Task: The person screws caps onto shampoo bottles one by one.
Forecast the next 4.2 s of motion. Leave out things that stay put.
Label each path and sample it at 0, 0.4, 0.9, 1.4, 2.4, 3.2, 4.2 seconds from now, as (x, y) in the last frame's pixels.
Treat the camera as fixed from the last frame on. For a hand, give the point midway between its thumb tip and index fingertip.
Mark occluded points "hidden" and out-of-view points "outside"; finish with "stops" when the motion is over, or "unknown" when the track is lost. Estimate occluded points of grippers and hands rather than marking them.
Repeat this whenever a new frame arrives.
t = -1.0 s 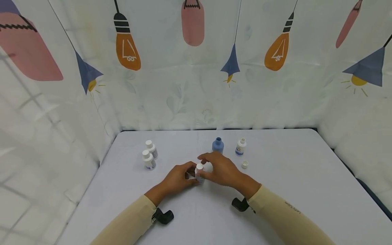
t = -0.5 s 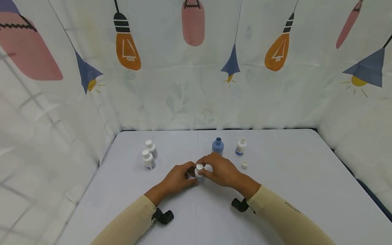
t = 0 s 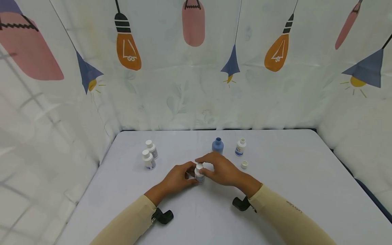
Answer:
white bottle with grey label: (199, 175) (200, 175) (200, 175) (200, 176) (200, 176) (198, 174) (195, 154)
white bottle cap: (199, 166) (200, 167) (200, 167) (200, 166) (200, 167) (199, 166) (194, 146)
left hand: (193, 178) (193, 178) (192, 178) (193, 178) (192, 178) (193, 177) (188, 156)
right hand: (192, 169) (192, 170) (191, 168) (192, 171) (192, 171) (191, 168) (210, 164)

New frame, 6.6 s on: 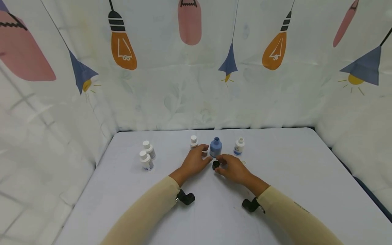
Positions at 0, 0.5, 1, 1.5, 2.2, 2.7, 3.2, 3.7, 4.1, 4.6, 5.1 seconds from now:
blue bottle: (216, 147) (216, 147) (216, 147) (215, 151) (214, 164) (216, 170) stops
black bottle cap: (216, 165) (216, 165) (216, 164) (219, 163) (227, 161) (228, 163) (224, 162) (223, 161) (219, 160) (217, 162) (216, 162)
left hand: (204, 153) (206, 149) (209, 148) (208, 153) (207, 166) (209, 173) stops
right hand: (210, 167) (210, 167) (211, 167) (214, 167) (221, 164) (223, 166) (218, 166) (216, 163) (210, 162) (208, 164) (208, 163)

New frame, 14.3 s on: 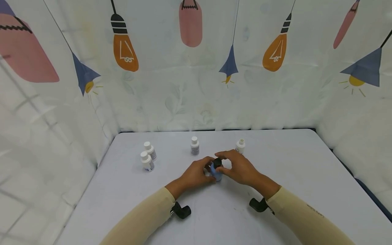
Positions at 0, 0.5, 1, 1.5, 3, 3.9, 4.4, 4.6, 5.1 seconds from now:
blue bottle: (216, 173) (217, 164) (217, 157) (218, 153) (218, 161) stops
black bottle cap: (217, 163) (217, 155) (217, 149) (219, 144) (218, 152) stops
left hand: (211, 172) (210, 165) (211, 157) (212, 153) (212, 161) (206, 170) (223, 182) (231, 180) (236, 168)
right hand: (211, 165) (219, 162) (224, 162) (228, 162) (235, 164) (237, 165) (239, 167) (239, 167) (243, 166)

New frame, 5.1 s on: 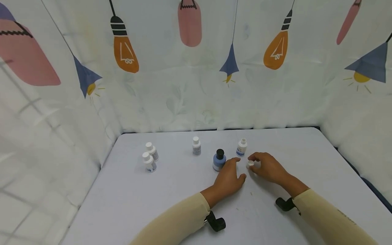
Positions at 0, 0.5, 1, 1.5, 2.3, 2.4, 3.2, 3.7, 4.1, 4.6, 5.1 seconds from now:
white bottle with blue label: (241, 147) (241, 147) (241, 147) (242, 147) (246, 150) (247, 152) (249, 168) (248, 175) stops
white bottle cap: (251, 163) (258, 162) (259, 162) (259, 162) (263, 159) (264, 158) (261, 161) (260, 165) (257, 169) (256, 169) (251, 169)
left hand: (238, 168) (238, 159) (236, 151) (235, 146) (241, 151) (243, 153) (245, 171) (243, 178) stops
right hand: (245, 165) (251, 164) (253, 164) (253, 164) (257, 161) (257, 161) (257, 164) (254, 169) (252, 172) (250, 172) (245, 171)

